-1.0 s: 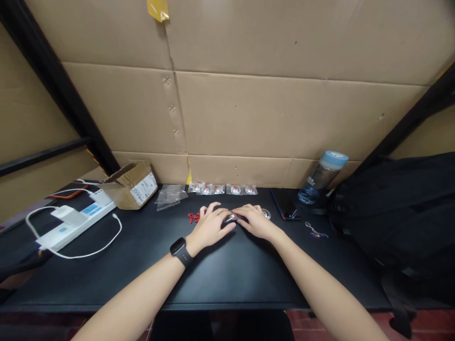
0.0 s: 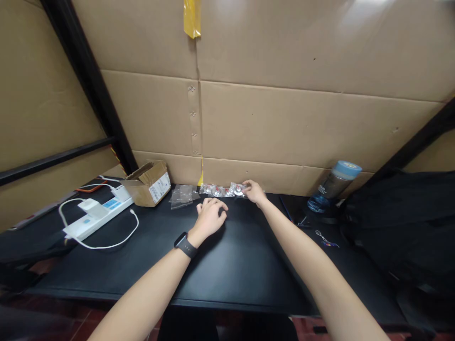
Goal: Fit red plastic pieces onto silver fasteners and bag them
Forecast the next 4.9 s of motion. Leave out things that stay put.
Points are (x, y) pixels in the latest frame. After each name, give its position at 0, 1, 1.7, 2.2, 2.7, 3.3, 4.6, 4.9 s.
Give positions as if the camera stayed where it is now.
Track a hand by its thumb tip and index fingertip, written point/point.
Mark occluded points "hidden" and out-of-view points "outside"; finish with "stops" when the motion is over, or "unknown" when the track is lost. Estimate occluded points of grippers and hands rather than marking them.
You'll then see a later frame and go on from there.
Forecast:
round silver fastener: hidden (274, 217) (247, 215) (242, 215) (243, 218) (249, 225) stops
small red plastic piece: hidden hidden (241, 216) (238, 216) (242, 218) (251, 223) stops
small red plastic piece: hidden hidden hidden hidden hidden hidden (217, 215) (232, 217)
left hand: (222, 212)/(227, 212) (219, 207)/(219, 210) (240, 219)/(240, 219) (236, 217)/(238, 218) (238, 218)/(239, 219) (243, 240)/(255, 233) (218, 215)/(218, 215) (233, 220)/(233, 220)
right hand: (241, 191)/(241, 185) (275, 223)/(267, 215) (247, 225)/(245, 208) (242, 227)/(241, 210) (245, 220)/(243, 221) (253, 220)/(254, 223) (275, 222)/(271, 215) (276, 222)/(272, 214)

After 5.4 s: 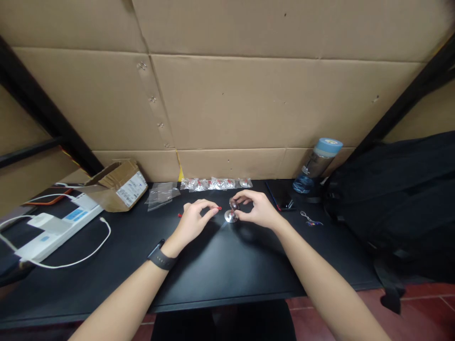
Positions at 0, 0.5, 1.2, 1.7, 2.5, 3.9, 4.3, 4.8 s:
round silver fastener: (231, 216) (231, 216) (231, 216) (231, 216) (231, 216) (231, 216) (227, 218) (226, 204)
round silver fastener: (233, 204) (220, 207) (220, 208) (219, 207) (218, 210) (218, 214) (217, 213) (216, 210)
small red plastic piece: (232, 212) hidden hidden hidden hidden hidden hidden (229, 203)
right hand: (238, 212)/(234, 201) (223, 218)/(222, 206) (221, 219)/(223, 208) (221, 219)/(224, 207) (225, 214)/(221, 212) (232, 218)/(226, 215) (230, 217)/(226, 218) (232, 203)/(231, 206)

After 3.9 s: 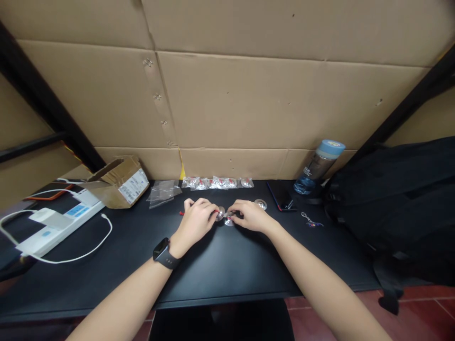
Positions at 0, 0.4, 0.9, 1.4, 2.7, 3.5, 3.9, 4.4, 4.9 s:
round silver fastener: (230, 219) (230, 217) (230, 203) (226, 207) (252, 194) (251, 215) (248, 216) (243, 217) (236, 214)
round silver fastener: (220, 213) (219, 211) (218, 209) (223, 207) (247, 193) (248, 215) (246, 216) (242, 218) (235, 215)
small red plastic piece: hidden hidden (232, 202) (229, 205) (253, 192) (253, 214) (251, 211) (243, 215) (235, 213)
small red plastic piece: (218, 214) (215, 212) (214, 207) (217, 205) (243, 195) (251, 217) (250, 217) (242, 217) hidden
small clear plastic bag: hidden hidden hidden hidden (220, 207) (238, 204) (233, 207) (230, 208) (228, 209)
left hand: (216, 212)/(218, 215) (214, 207)/(216, 213) (214, 206)/(216, 208) (218, 206)/(219, 207) (221, 212)/(225, 212) (239, 236)/(245, 222) (238, 236)/(246, 228) (234, 235)/(245, 228) (230, 232)/(242, 227)
right hand: (233, 217)/(228, 214) (232, 217)/(228, 217) (235, 202)/(233, 205) (227, 206)/(226, 204) (246, 198)/(244, 187) (253, 226)/(249, 219) (251, 225)/(247, 216) (248, 221)/(238, 211) (238, 216)/(234, 203)

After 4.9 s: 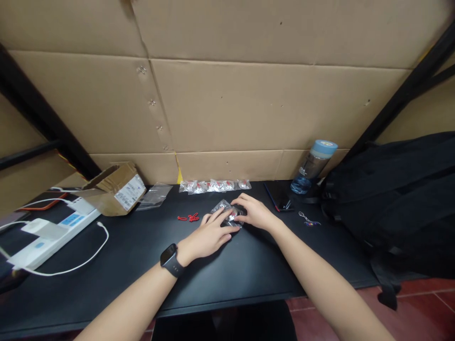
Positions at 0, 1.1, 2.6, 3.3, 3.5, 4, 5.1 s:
round silver fastener: (233, 217) (229, 212) (241, 185) (242, 184) (242, 184) (242, 184) hidden
round silver fastener: (233, 218) (229, 213) (241, 185) (242, 184) (242, 184) (242, 184) hidden
small clear plastic bag: (225, 211) (227, 211) (241, 184) stops
small clear plastic bag: hidden hidden (163, 192) (162, 191) (163, 193) (201, 200) (205, 199)
round silver fastener: (259, 206) (259, 206) (259, 206) (259, 205) (258, 205) (246, 206) (223, 209)
left hand: (228, 235)/(240, 229) (219, 213)/(220, 215) (160, 196)/(161, 188) (161, 202)/(166, 194) (160, 197)/(165, 196) (199, 200)/(205, 189) (224, 212)/(224, 212)
right hand: (236, 219)/(232, 205) (234, 213)/(234, 214) (246, 184)/(247, 182) (263, 211)/(256, 204) (261, 209)/(256, 202) (247, 212)/(243, 204) (225, 221)/(227, 207)

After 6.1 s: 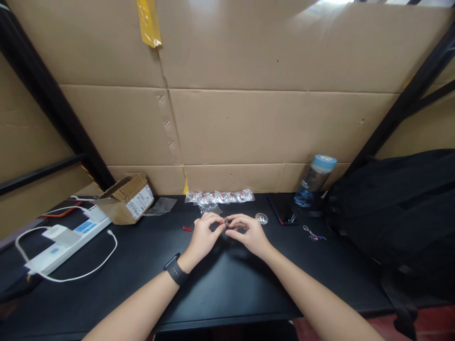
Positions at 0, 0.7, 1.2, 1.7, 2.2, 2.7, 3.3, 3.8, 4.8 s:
round silver fastener: (226, 224) (226, 225) (227, 226) (229, 234) (227, 241) stops
round silver fastener: (261, 219) (261, 219) (261, 219) (261, 219) (261, 219) (261, 218) (259, 214) (234, 221) (227, 223)
small red plastic piece: (225, 223) (225, 224) (227, 224) (230, 232) (229, 240) stops
small red plastic piece: hidden hidden hidden hidden (201, 225) (205, 226) (206, 225) (215, 224) (223, 223)
left hand: (224, 224)/(225, 225) (224, 224)/(225, 226) (224, 226)/(225, 229) (232, 239)/(233, 234) (203, 227)/(206, 223) (203, 227)/(204, 229) (204, 224)/(202, 226) (214, 226)/(217, 223) (228, 227)/(225, 226)
right hand: (227, 234)/(230, 229) (227, 234)/(230, 227) (230, 228)/(229, 227) (234, 230)/(232, 232) (252, 223)/(248, 212) (261, 222)/(257, 216) (260, 219)/(256, 211) (237, 228)/(236, 220) (227, 234)/(228, 221)

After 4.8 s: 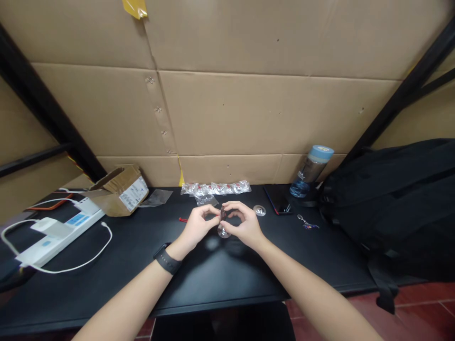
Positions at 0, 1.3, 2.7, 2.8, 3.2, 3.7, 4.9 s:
small clear plastic bag: (207, 201) (207, 201) (207, 201) (207, 201) (207, 201) (207, 201) (223, 209)
round silver fastener: (224, 231) (224, 231) (223, 230) (222, 230) (224, 221) (223, 214) (239, 219)
round silver fastener: (223, 213) (222, 218) (235, 219) (236, 220) (230, 219) (226, 214) (240, 218)
small red plastic piece: (226, 230) (226, 230) hidden hidden (222, 220) (221, 213) (244, 220)
small red plastic piece: (220, 213) (223, 215) (238, 218) (239, 217) (233, 217) (230, 211) (246, 216)
left hand: (224, 217)/(222, 217) (221, 215)/(222, 214) (223, 227)/(225, 231) (221, 227)/(223, 231) (219, 217)/(220, 220) (221, 213)/(222, 214) (227, 235)/(238, 228)
right hand: (223, 224)/(224, 212) (226, 216)/(224, 219) (241, 218)/(237, 218) (242, 218)/(238, 219) (234, 216)/(233, 217) (230, 211)/(230, 209) (243, 227)/(239, 217)

